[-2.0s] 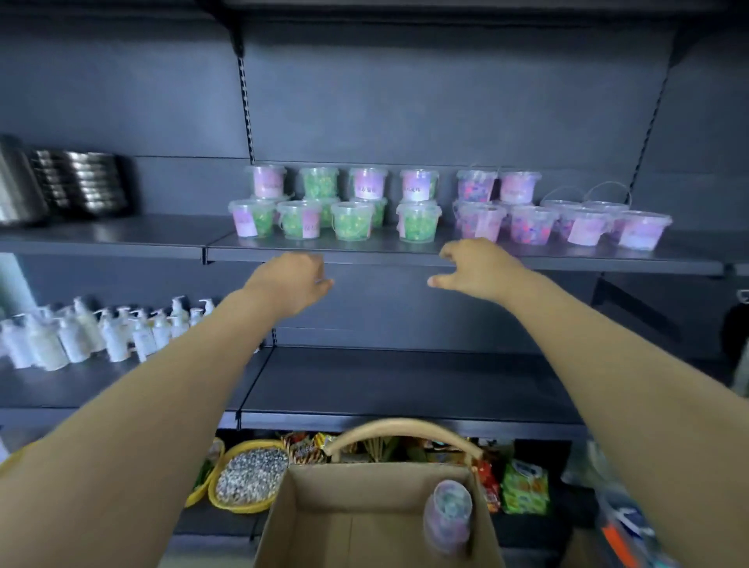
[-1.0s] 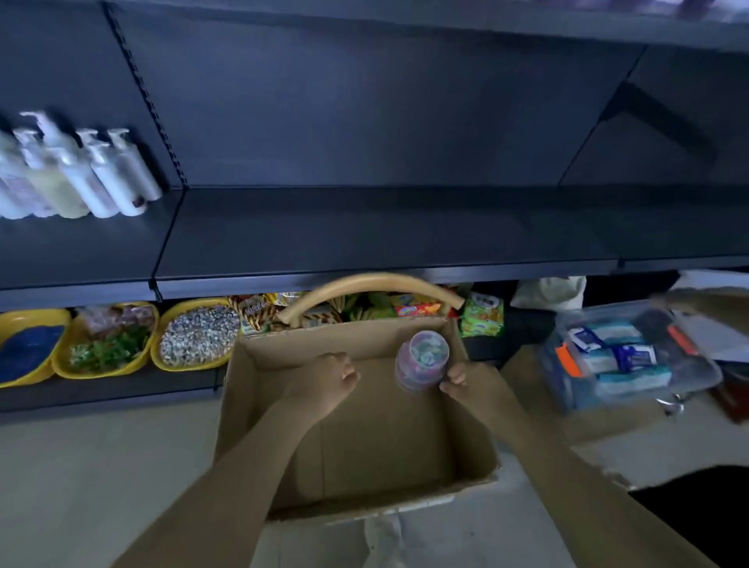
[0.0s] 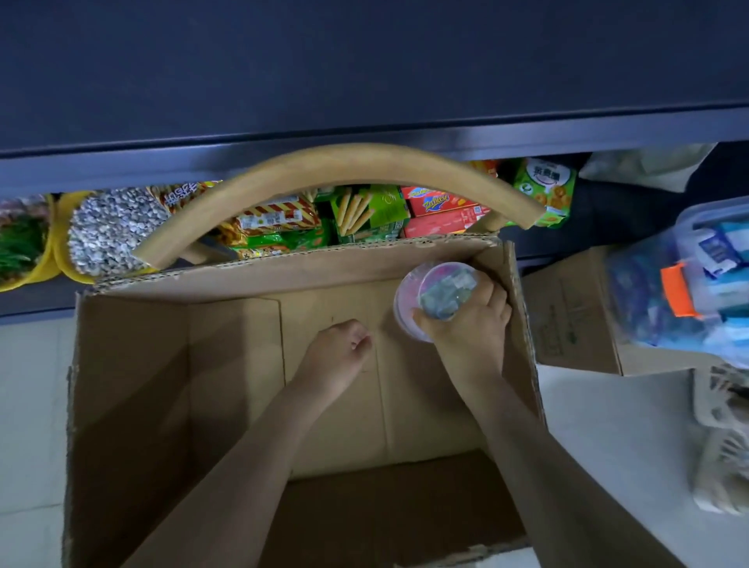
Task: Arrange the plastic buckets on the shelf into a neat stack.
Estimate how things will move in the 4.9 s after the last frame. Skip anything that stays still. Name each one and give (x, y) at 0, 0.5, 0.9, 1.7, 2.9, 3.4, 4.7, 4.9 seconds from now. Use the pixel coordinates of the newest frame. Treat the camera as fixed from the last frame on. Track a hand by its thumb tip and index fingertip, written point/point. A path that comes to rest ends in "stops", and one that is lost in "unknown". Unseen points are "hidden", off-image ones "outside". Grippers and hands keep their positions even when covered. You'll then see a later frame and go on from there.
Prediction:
clear bucket of pink and blue laundry pods: (435, 300) (429, 373) (434, 404) (444, 377) (418, 387) (403, 379) hidden hidden
clear bucket of pink and blue laundry pods: (421, 319) (421, 319) (423, 321) (347, 340) (342, 397) (293, 367) hidden hidden
left hand: (367, 332)/(368, 336) (376, 315)/(372, 316) (414, 306)/(393, 299) (346, 344)/(331, 315) (340, 373)/(327, 395) (297, 392)/(284, 336) unknown
right hand: (412, 311)/(477, 275) (415, 396)/(478, 359) (424, 410)/(463, 433) (420, 403)/(464, 410) (414, 389)/(429, 398) (405, 393)/(396, 382) unknown

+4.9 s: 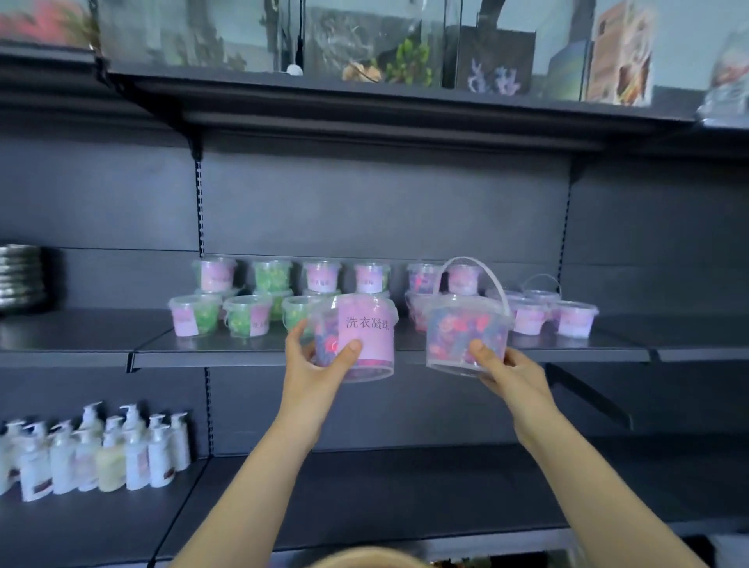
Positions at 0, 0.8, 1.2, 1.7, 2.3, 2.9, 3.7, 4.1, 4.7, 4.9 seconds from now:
clear bucket of pink and blue laundry pods: (466, 335) (545, 286) (574, 272) (568, 264) (554, 271) (545, 279) stops
clear bucket of pink and blue laundry pods: (355, 336) (473, 277) (518, 268) (526, 263) (511, 278) stops
left hand: (359, 341)/(314, 312) (488, 280)/(450, 269) (532, 270)/(494, 257) (538, 266)/(507, 248) (516, 286)/(490, 267) (513, 288)/(486, 266) (485, 284)/(474, 279) (430, 281)/(415, 276) (335, 309)/(309, 309) (300, 342)/(275, 349)
right hand: (470, 340)/(476, 346) (541, 290)/(545, 294) (569, 277)/(574, 279) (563, 266)/(568, 273) (547, 273)/(558, 277) (537, 289)/(549, 288) (539, 292)/(550, 290) (500, 293)/(507, 284) (424, 320)/(439, 314) (398, 361)/(416, 348)

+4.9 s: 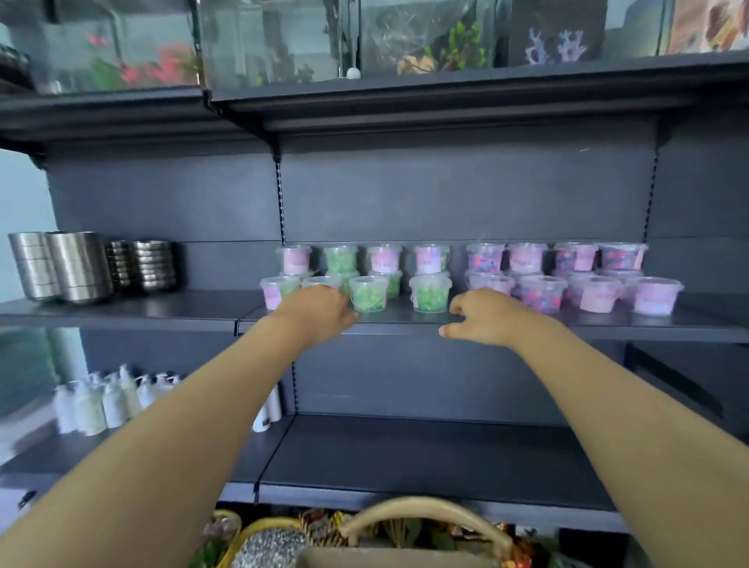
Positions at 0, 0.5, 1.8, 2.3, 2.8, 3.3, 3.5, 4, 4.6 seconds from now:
left hand: (354, 308)/(336, 314) (324, 311)/(315, 312) (378, 292)/(370, 285) (388, 282)/(378, 279) (380, 288)/(384, 284) (389, 287)/(387, 281) (383, 290)/(386, 283) stops
right hand: (438, 327)/(457, 317) (413, 318)/(426, 308) (420, 294)/(432, 286) (408, 284)/(425, 282) (413, 291)/(415, 286) (401, 287)/(411, 282) (411, 290)/(416, 284) (421, 293)/(423, 287) (420, 292)/(423, 284)

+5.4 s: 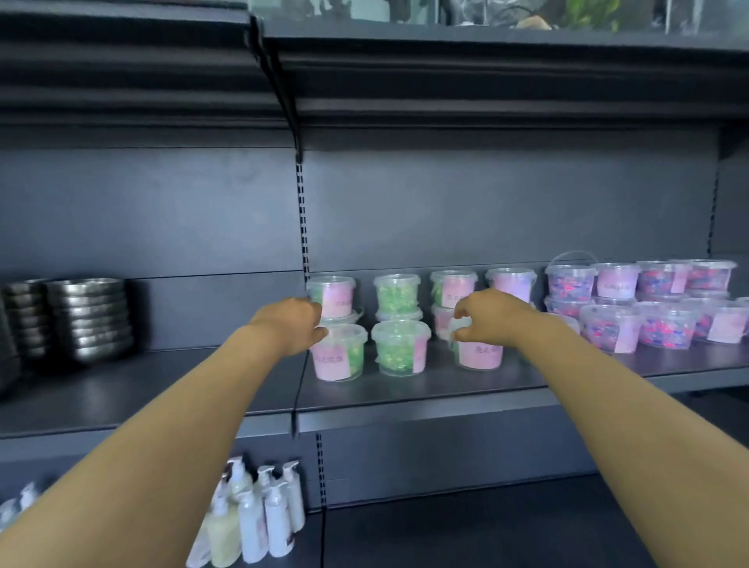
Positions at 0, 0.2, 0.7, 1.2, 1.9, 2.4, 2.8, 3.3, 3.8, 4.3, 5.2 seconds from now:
clear bucket of green laundry pods: (564, 327) (564, 327) (564, 327) (564, 327) (564, 327) (564, 327) (564, 327) (564, 327) (564, 327) (547, 337) (540, 340)
left hand: (324, 323)/(313, 319) (286, 324)/(276, 324) (310, 327)/(307, 321) (341, 335)/(344, 333) (333, 349)/(337, 338) (327, 348)/(336, 339) (320, 346)/(327, 333) (394, 319)/(386, 318) (510, 321)/(498, 319) (484, 329)/(467, 317) (491, 343)/(469, 323)
right hand: (450, 330)/(453, 313) (415, 336)/(422, 319) (392, 336)/(396, 319) (396, 339)/(395, 330) (389, 344)/(389, 333) (384, 346)/(388, 335) (387, 345)/(396, 330) (487, 358)/(485, 337) (600, 356)/(588, 339) (552, 345)/(551, 322) (538, 345)/(548, 324)

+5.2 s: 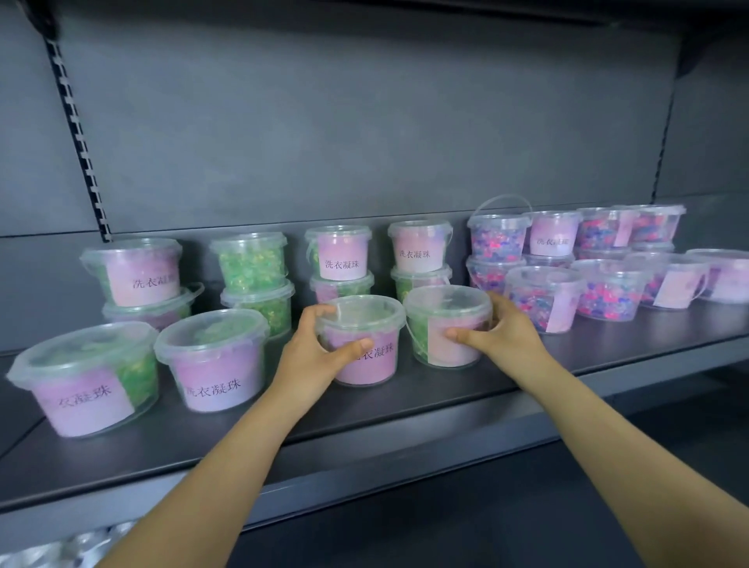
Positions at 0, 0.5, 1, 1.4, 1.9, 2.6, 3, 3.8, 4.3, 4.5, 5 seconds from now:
clear bucket of green laundry pods: (362, 340) (336, 393) (59, 375) (37, 290) (79, 306) (64, 309) stops
clear bucket of green laundry pods: (448, 326) (467, 360) (314, 320) (207, 279) (200, 293) (199, 294) (195, 287) stops
left hand: (369, 339)/(338, 308) (342, 386)/(303, 345) (33, 351)/outside (10, 280)/outside (53, 299)/(37, 259) (37, 328)/(35, 279) outside unknown
right hand: (443, 335)/(461, 300) (466, 363)/(485, 318) (294, 328)/(350, 263) (178, 276)/(258, 230) (167, 296)/(234, 251) (198, 332)/(243, 295) (306, 446)/(339, 383) outside (588, 272)/(583, 251) (502, 258)/(503, 241) (427, 246)/(428, 218)

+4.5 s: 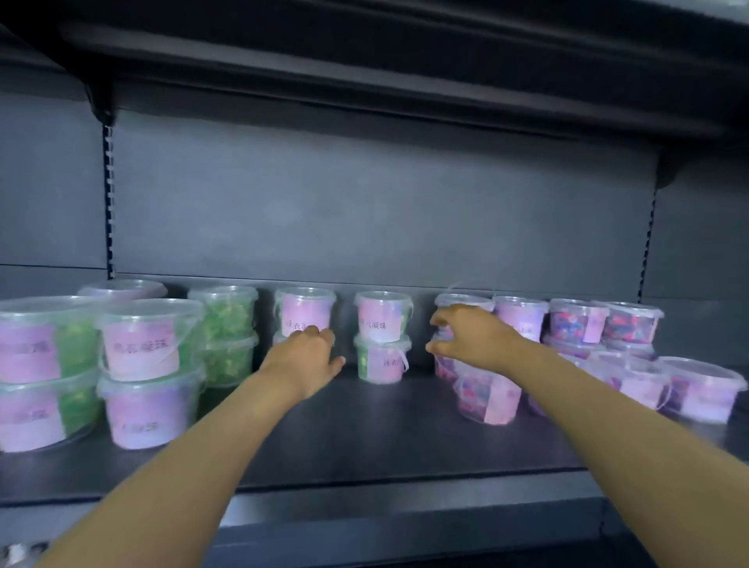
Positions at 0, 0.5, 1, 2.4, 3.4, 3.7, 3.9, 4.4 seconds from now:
left hand: (341, 353)/(328, 339) (397, 351)/(361, 339) (403, 351)/(372, 333) (371, 348)/(357, 342) (283, 311)/(271, 296) (297, 301)/(291, 280) (310, 302)/(298, 285) (311, 305)/(302, 295)
right hand: (424, 343)/(435, 326) (381, 318)/(390, 292) (389, 315)/(395, 304) (396, 318)/(400, 299) (339, 347)/(345, 335) (316, 352)/(329, 338) (301, 351)/(325, 334) (292, 352)/(323, 334)

